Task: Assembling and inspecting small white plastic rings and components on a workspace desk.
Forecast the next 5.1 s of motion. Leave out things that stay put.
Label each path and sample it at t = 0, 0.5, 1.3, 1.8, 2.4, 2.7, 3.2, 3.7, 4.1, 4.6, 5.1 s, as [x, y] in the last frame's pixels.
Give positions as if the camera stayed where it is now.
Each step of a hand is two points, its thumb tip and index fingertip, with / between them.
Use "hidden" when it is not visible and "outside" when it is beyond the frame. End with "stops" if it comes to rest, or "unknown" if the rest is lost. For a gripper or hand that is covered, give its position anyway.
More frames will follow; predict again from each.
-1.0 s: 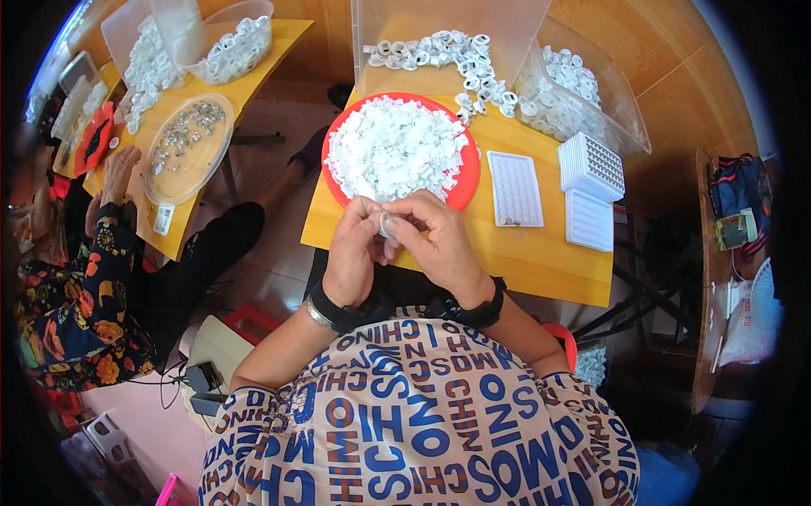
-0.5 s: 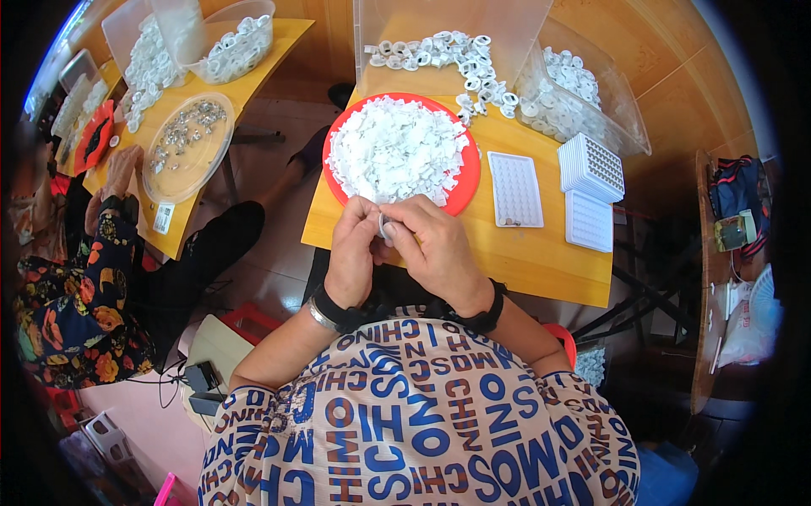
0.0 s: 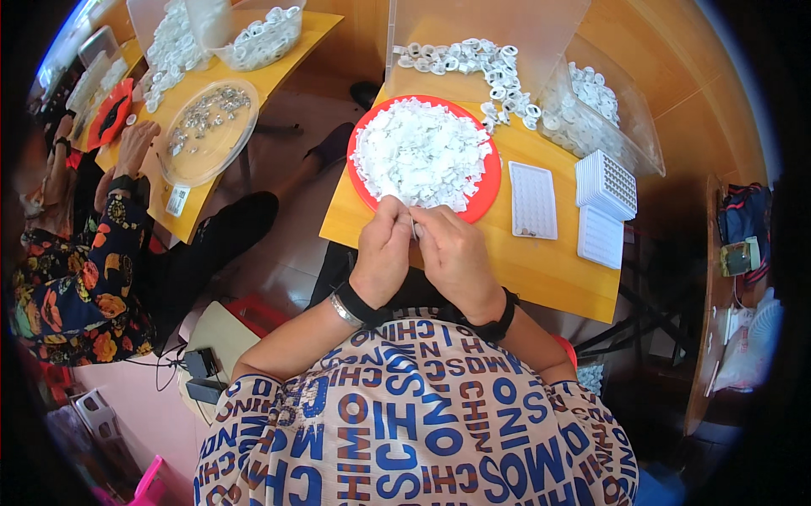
white plastic ring housing with metal insert: [414, 230] [413, 231] [403, 229] [408, 232] [384, 214] [386, 216] [387, 222] [399, 226] stops
small white plastic cover piece: hidden hidden hidden hidden hidden hidden [459, 149] [430, 197] [418, 211] [408, 222] [408, 224]
left hand: [404, 217]/[404, 223] [402, 218]/[403, 224] [394, 220]/[401, 217] [392, 224]/[402, 220] [369, 202]/[376, 203] [369, 204]/[377, 204] [370, 209]/[384, 210] [383, 211]/[395, 212] stops
right hand: [424, 231]/[414, 214] [424, 232]/[414, 214] [406, 238]/[406, 216] [406, 241]/[404, 209] [506, 192]/[506, 180] [469, 162]/[471, 155] [468, 159]/[465, 153] [442, 198]/[434, 193] [430, 207]/[421, 205] [420, 217]/[414, 214] [419, 219]/[417, 216]

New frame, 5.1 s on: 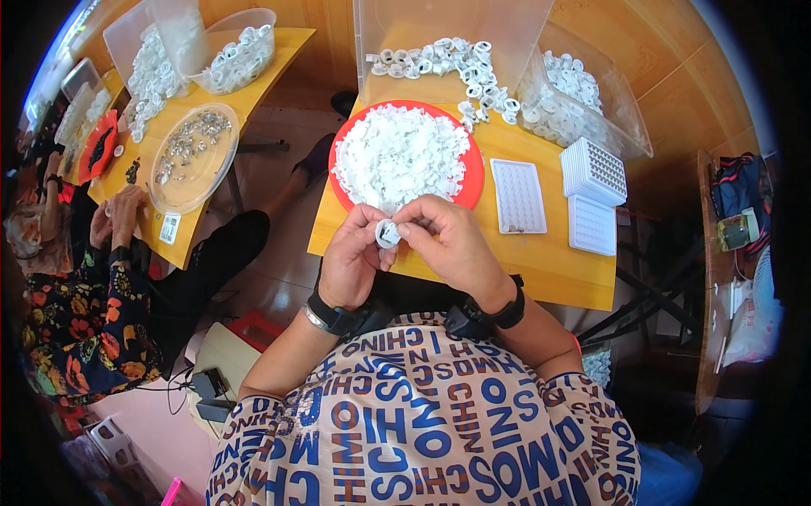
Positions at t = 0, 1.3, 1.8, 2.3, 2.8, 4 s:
right hand: [403, 227]/[401, 224] [397, 233]/[396, 226] [396, 233]/[396, 229] [394, 234]/[395, 229] [389, 239]/[393, 234] [396, 238]/[402, 226]

